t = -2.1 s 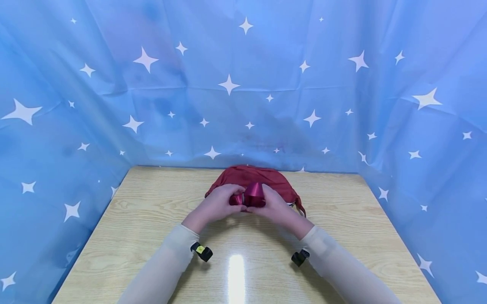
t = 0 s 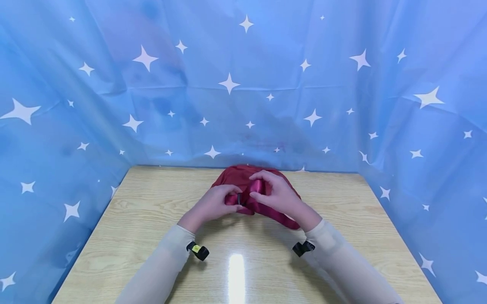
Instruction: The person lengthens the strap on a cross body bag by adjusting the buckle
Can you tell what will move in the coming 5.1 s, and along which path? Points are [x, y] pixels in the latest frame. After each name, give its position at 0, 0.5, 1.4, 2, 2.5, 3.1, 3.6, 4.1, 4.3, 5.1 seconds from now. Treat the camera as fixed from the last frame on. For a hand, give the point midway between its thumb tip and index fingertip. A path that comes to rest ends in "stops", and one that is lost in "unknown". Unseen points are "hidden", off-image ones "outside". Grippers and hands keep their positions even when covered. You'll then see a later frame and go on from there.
right hand: [255, 188] [252, 195] [263, 188] [272, 208] [277, 210] [283, 211] [263, 204] [278, 207] [280, 208] [258, 203]

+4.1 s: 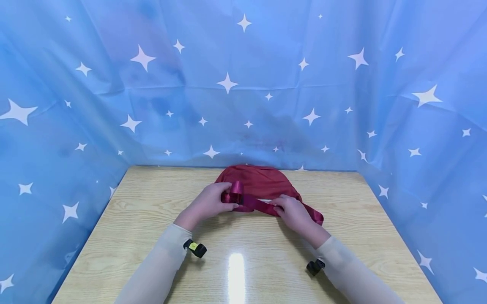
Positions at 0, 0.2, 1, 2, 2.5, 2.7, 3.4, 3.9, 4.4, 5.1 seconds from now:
right hand: [278, 207] [279, 207] [257, 203] [267, 204] [254, 200] [255, 199] [265, 201] [254, 199] [256, 197] [249, 199]

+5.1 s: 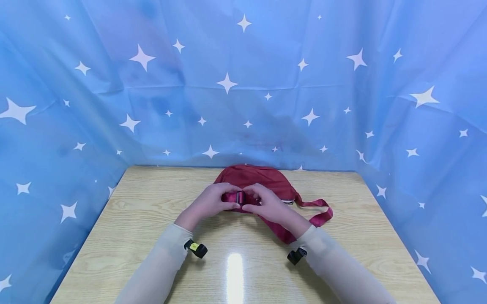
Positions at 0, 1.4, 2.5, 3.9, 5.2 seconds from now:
left hand: [246, 199] [235, 198] [237, 195] stops

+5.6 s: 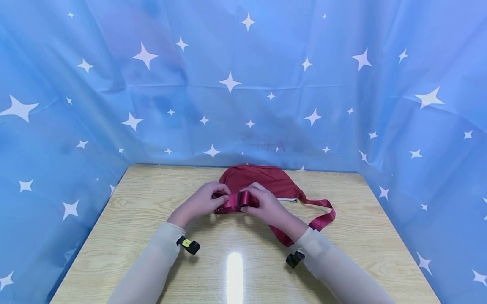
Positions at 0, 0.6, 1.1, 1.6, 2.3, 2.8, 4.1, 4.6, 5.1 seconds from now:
left hand: [235, 199] [240, 199] [245, 198] [246, 200] [247, 200] [244, 200] stops
right hand: [246, 202] [246, 202] [246, 201] [248, 199] [245, 196] [247, 194] [247, 192] [247, 191] [243, 193]

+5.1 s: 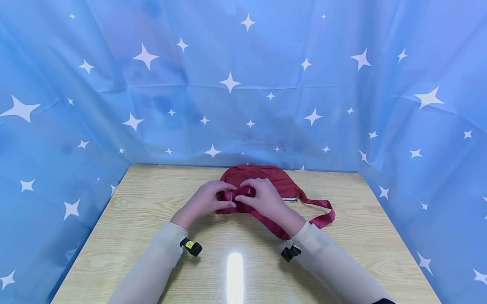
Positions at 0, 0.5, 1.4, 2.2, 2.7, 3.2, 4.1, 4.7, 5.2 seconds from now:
right hand: [243, 193] [244, 194] [253, 189] [259, 186] [258, 189] [264, 204] [281, 213] [278, 210] [259, 209]

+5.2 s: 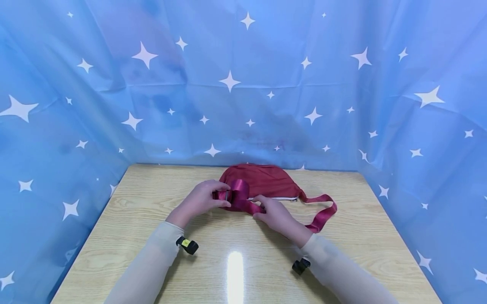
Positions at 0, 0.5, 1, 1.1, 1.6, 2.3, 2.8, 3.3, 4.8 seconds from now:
right hand: [259, 209] [270, 207] [270, 206] [265, 205] [256, 204] [274, 205] [259, 200] [253, 198] [249, 195]

